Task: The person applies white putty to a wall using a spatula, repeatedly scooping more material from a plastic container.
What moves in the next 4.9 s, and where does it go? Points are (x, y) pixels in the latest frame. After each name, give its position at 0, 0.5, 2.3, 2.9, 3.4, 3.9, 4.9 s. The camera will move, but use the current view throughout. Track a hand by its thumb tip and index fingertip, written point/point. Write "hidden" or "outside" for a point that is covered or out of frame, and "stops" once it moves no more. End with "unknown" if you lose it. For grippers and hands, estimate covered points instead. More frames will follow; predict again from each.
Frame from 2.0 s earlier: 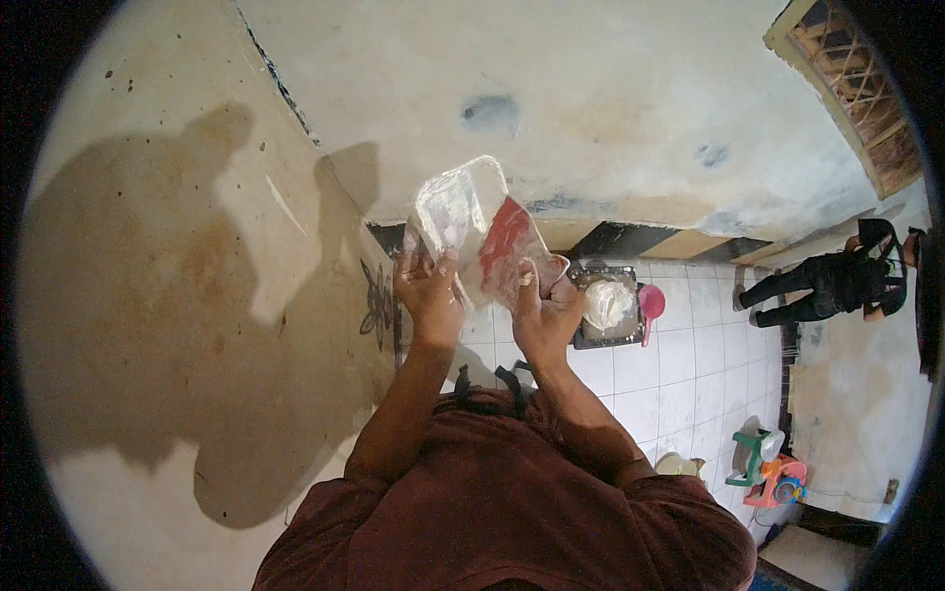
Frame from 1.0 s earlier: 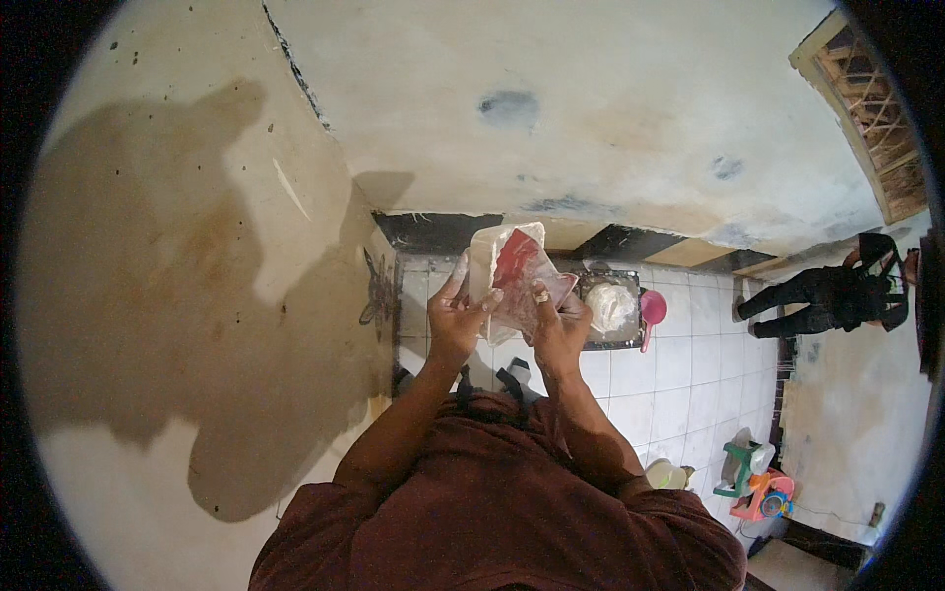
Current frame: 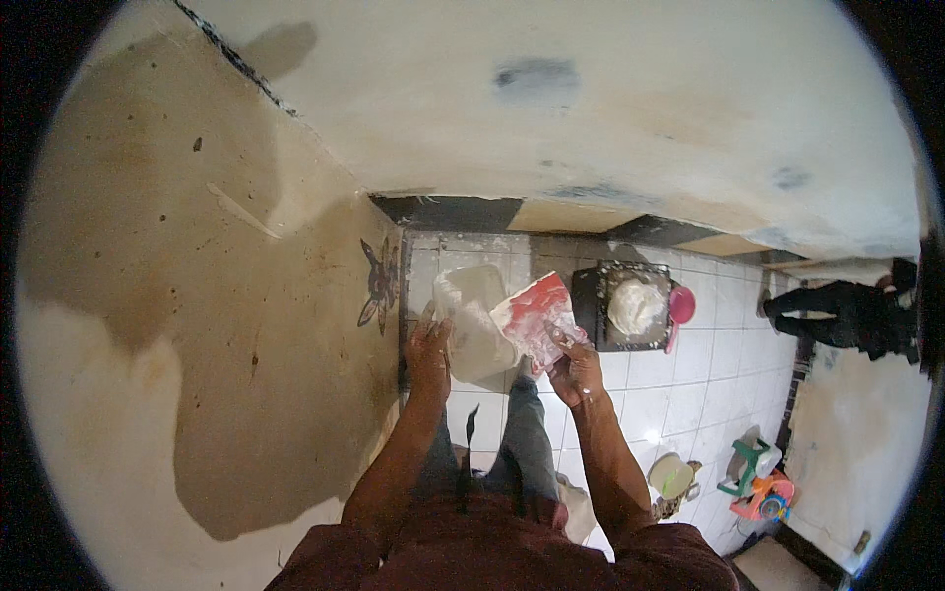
translucent plastic putty container: (475, 321) (446, 317) (432, 334) (429, 336) (429, 340) (428, 340) (422, 342)
red plastic putty spatula: (539, 319) (445, 235) (388, 178) (412, 220) (391, 181) (400, 182) (410, 202)
left hand: (450, 324)/(437, 302) (429, 322)/(418, 311) (416, 342)/(408, 336) (411, 346)/(405, 338) (412, 351)/(408, 345) (410, 353)/(406, 345) (406, 355)/(405, 348)
right hand: (555, 332)/(546, 317) (453, 253)/(449, 242) (400, 199)/(395, 191) (419, 229)/(419, 218) (412, 218)/(392, 214) (421, 224)/(393, 211) (431, 241)/(413, 231)

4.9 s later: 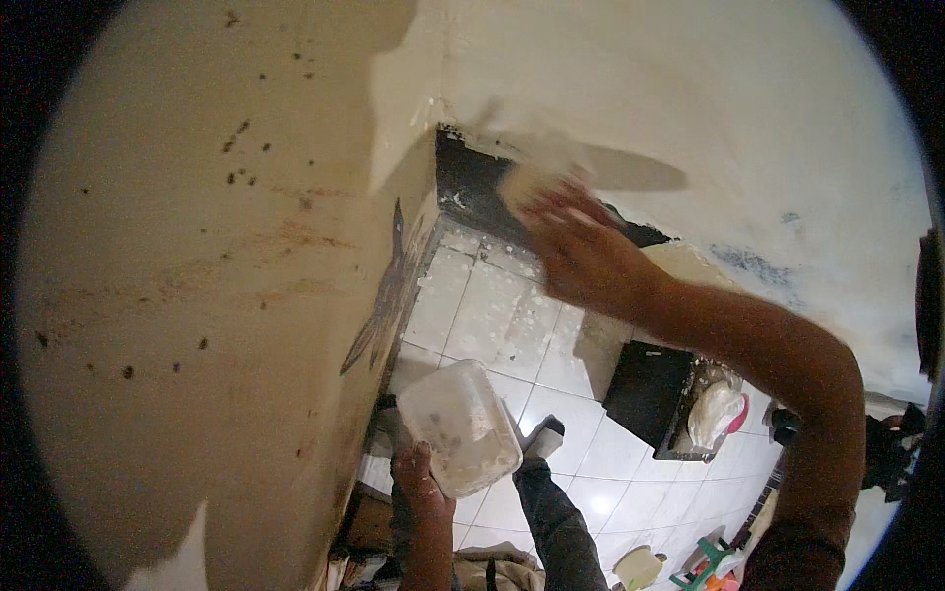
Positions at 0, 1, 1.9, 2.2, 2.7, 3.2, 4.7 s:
red plastic putty spatula: (543, 174) (558, 196) (531, 108) (545, 188) (526, 160) (571, 150) (547, 271)
right hand: (551, 263)/(529, 231) (554, 249)/(534, 217) (504, 180)/(504, 159) (520, 230)/(519, 206) (497, 188)/(497, 165) (534, 187)/(538, 170) (527, 294)/(522, 268)

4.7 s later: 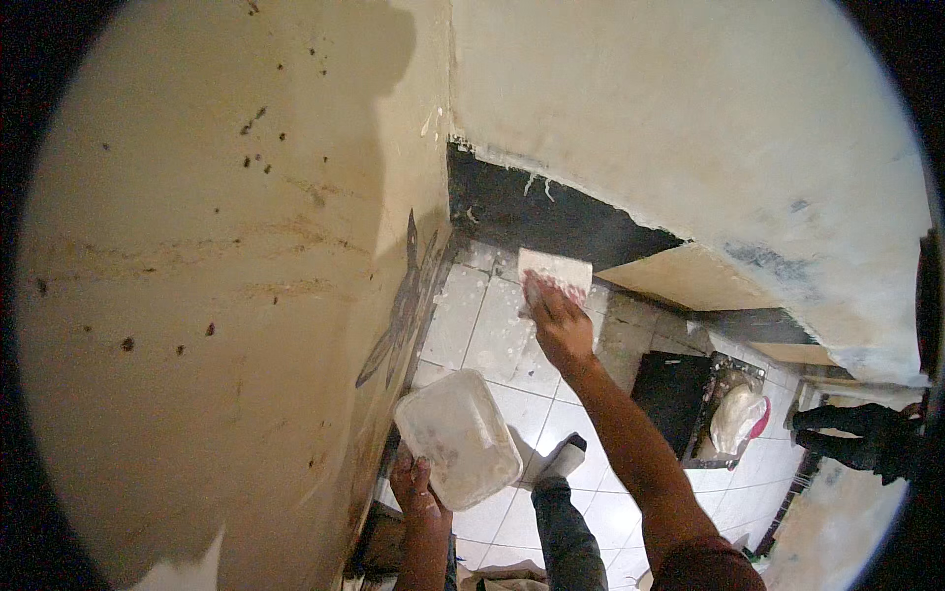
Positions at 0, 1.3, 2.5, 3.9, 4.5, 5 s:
translucent plastic putty container: (458, 439) (646, 356) (655, 373) (641, 393) (627, 387) (619, 391)
red plastic putty spatula: (554, 281) (688, 351) (669, 396) (691, 382) (687, 383) (677, 393)
left hand: (424, 464)/(416, 431) (634, 395)/(605, 337) (641, 407)/(615, 357) (628, 414)/(596, 355) (602, 407)/(566, 350) (595, 408)/(563, 355)
right hand: (535, 305)/(528, 278) (693, 389)/(698, 386) (684, 394)/(668, 391) (712, 380)/(700, 375) (692, 418)/(686, 411) (681, 427)/(679, 415)

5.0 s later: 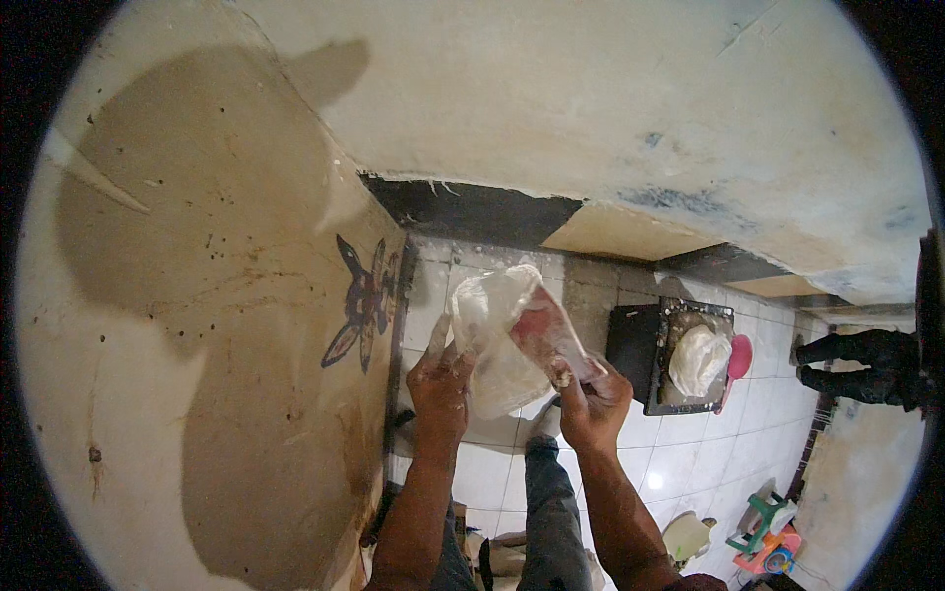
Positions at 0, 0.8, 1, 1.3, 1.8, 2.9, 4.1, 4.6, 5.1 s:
translucent plastic putty container: (501, 338) (587, 337) (642, 326) (676, 308) (662, 337) (676, 348) (660, 357) (654, 365) (656, 364)
red plastic putty spatula: (551, 334) (663, 352) (713, 349) (752, 301) (750, 266) (759, 268) (770, 231) (746, 254) (775, 249)
left hand: (474, 353)/(450, 316) (563, 354)/(532, 309) (621, 331)/(600, 296) (661, 313)/(642, 282) (656, 342)/(628, 315) (673, 354)/(642, 329) (656, 365)/(627, 339) (649, 374)/(618, 345) (648, 371)/(615, 338)
right hand: (558, 364)/(561, 354) (678, 377)/(675, 365) (721, 372)/(714, 363) (754, 321)/(750, 309) (753, 265)/(751, 260) (765, 265)/(763, 259) (775, 243)/(773, 240) (743, 254)/(738, 249) (773, 242)/(771, 238)

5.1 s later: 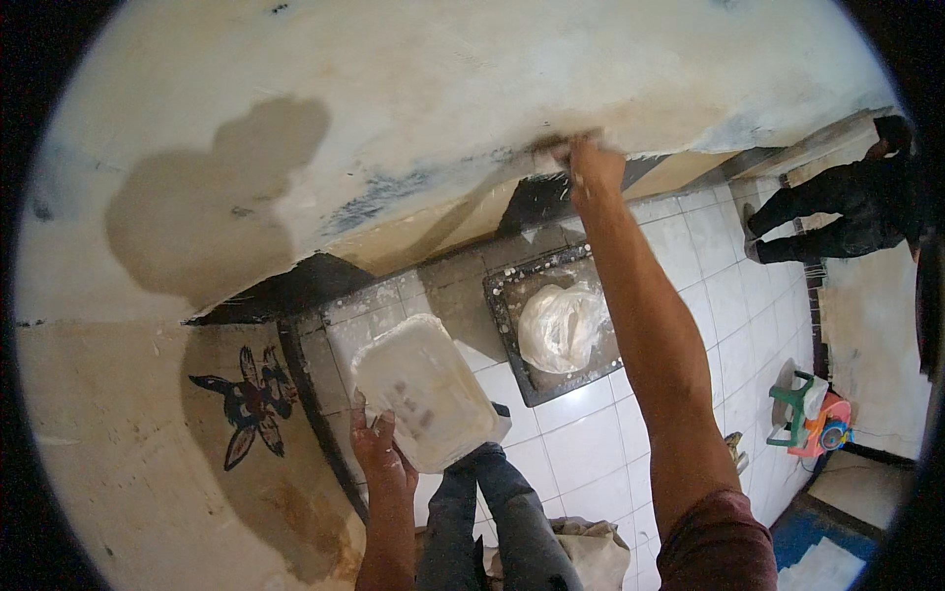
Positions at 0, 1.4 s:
translucent plastic putty container: (424, 393) (530, 376)
red plastic putty spatula: (579, 149) (643, 172)
left hand: (393, 415)/(367, 385) (522, 404)/(472, 386)
right hand: (570, 142)/(566, 139) (646, 190)/(640, 186)

